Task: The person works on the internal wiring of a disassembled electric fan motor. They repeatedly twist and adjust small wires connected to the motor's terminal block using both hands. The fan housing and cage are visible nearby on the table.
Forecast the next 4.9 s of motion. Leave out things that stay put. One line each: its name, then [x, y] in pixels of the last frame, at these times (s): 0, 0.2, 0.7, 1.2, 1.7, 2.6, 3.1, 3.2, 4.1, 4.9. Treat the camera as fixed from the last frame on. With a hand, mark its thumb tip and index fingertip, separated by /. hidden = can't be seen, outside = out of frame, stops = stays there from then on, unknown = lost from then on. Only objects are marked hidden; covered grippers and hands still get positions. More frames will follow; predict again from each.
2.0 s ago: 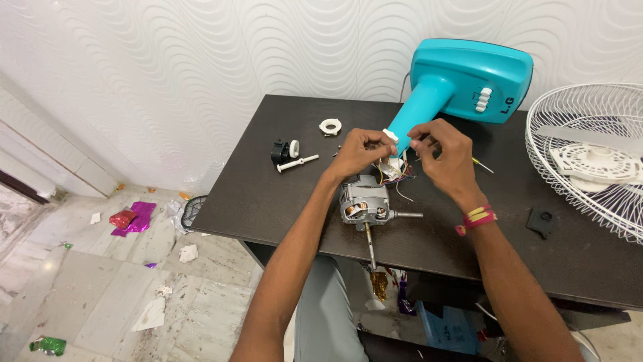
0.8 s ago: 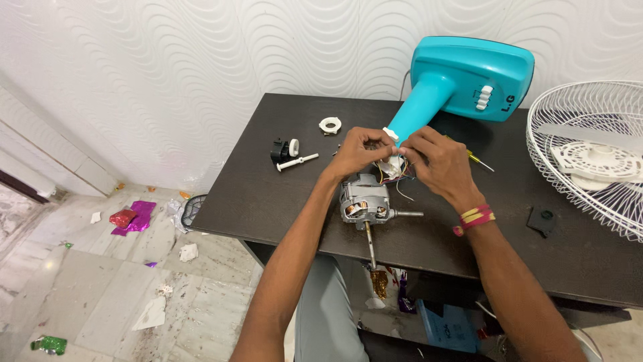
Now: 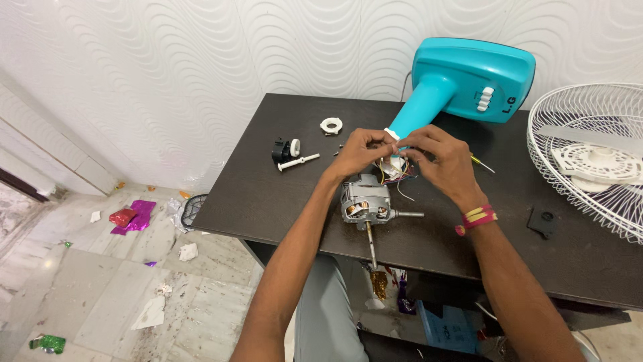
left hand: [396, 148]/[397, 151] [396, 149]/[396, 151] [397, 155]/[397, 153] [394, 150]/[396, 152] [397, 154]/[396, 154] [396, 151]/[396, 153] [397, 155]/[395, 155] [396, 153]/[396, 152] [399, 152]/[396, 151] [389, 133]/[394, 143]
right hand: [403, 152]/[401, 142] [404, 150]/[406, 145] [404, 145]/[405, 166] [402, 152]/[405, 145] [404, 150]/[407, 155] [404, 149]/[404, 143] [404, 150]/[408, 173] [405, 143]/[405, 169] [404, 151]/[408, 151] [421, 173]/[415, 177]

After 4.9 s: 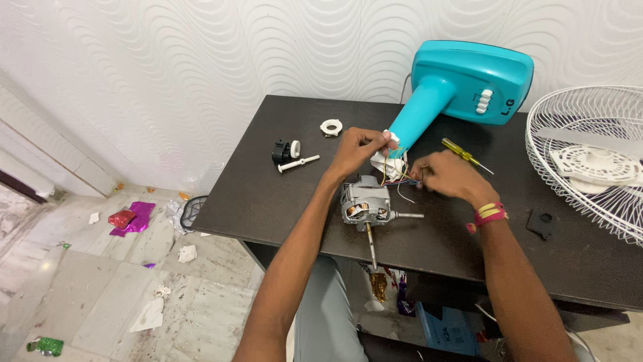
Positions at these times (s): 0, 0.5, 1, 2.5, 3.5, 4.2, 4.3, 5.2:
left hand: [389, 135]/[394, 145] [385, 152]/[384, 153] [383, 136]/[386, 142] [392, 144]/[398, 137] [392, 142]/[394, 141] [392, 146]/[394, 141] stops
right hand: [420, 175]/[414, 179] [409, 203]/[420, 198] [417, 199]/[420, 190] [411, 142]/[409, 142] [410, 159]/[404, 155] [405, 147]/[400, 151] [407, 145]/[400, 151] [404, 150]/[405, 144]

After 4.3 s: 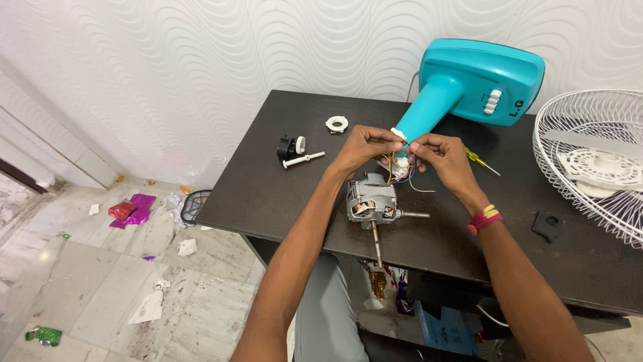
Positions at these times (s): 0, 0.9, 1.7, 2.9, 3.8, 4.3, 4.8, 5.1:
right hand: [413, 145]/[406, 150] [410, 149]/[411, 143] [408, 152]/[411, 149] [409, 150]/[408, 143] [407, 151]/[419, 146] [410, 144]/[408, 135] [409, 149]/[411, 143] [408, 149]/[411, 144]

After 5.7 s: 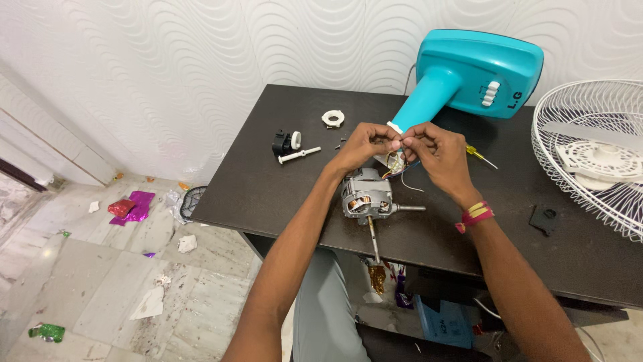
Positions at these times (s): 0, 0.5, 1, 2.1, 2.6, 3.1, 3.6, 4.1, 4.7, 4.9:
right hand: [407, 139]/[405, 137] [404, 145]/[398, 133] [403, 145]/[402, 141] [406, 146]/[407, 140] [405, 146]/[403, 140] [405, 149]/[406, 143] [405, 150]/[407, 144] [407, 145]/[409, 144] [414, 135]/[409, 139] [420, 140]/[420, 136]

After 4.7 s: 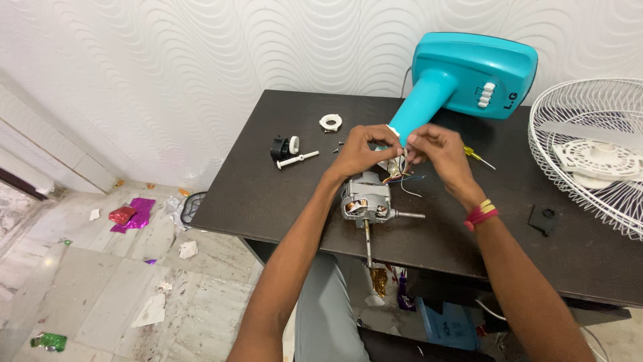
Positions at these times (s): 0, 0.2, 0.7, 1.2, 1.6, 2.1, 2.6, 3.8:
right hand: [412, 138]/[407, 141] [418, 142]/[417, 139] [406, 147]/[404, 141] [405, 146]/[406, 145] [406, 143]/[406, 148] [404, 148]/[405, 153] [405, 142]/[405, 148] [405, 155]/[401, 159]

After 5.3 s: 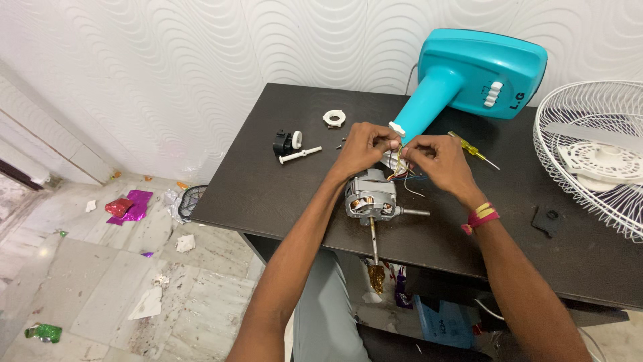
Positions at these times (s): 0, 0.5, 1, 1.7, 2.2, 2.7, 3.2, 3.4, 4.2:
left hand: [396, 144]/[399, 140] [389, 143]/[393, 143] [397, 143]/[396, 141] [391, 127]/[396, 133] [370, 114]/[376, 124] [369, 114]/[375, 124] [382, 122]/[387, 131] [391, 143]/[392, 143] [403, 153]/[403, 148]
right hand: [407, 151]/[404, 152] [408, 151]/[405, 152] [402, 146]/[405, 141] [424, 125]/[413, 131] [437, 146]/[426, 145] [420, 200]/[435, 194] [432, 184]/[430, 182] [432, 164]/[432, 161] [417, 150]/[426, 143]

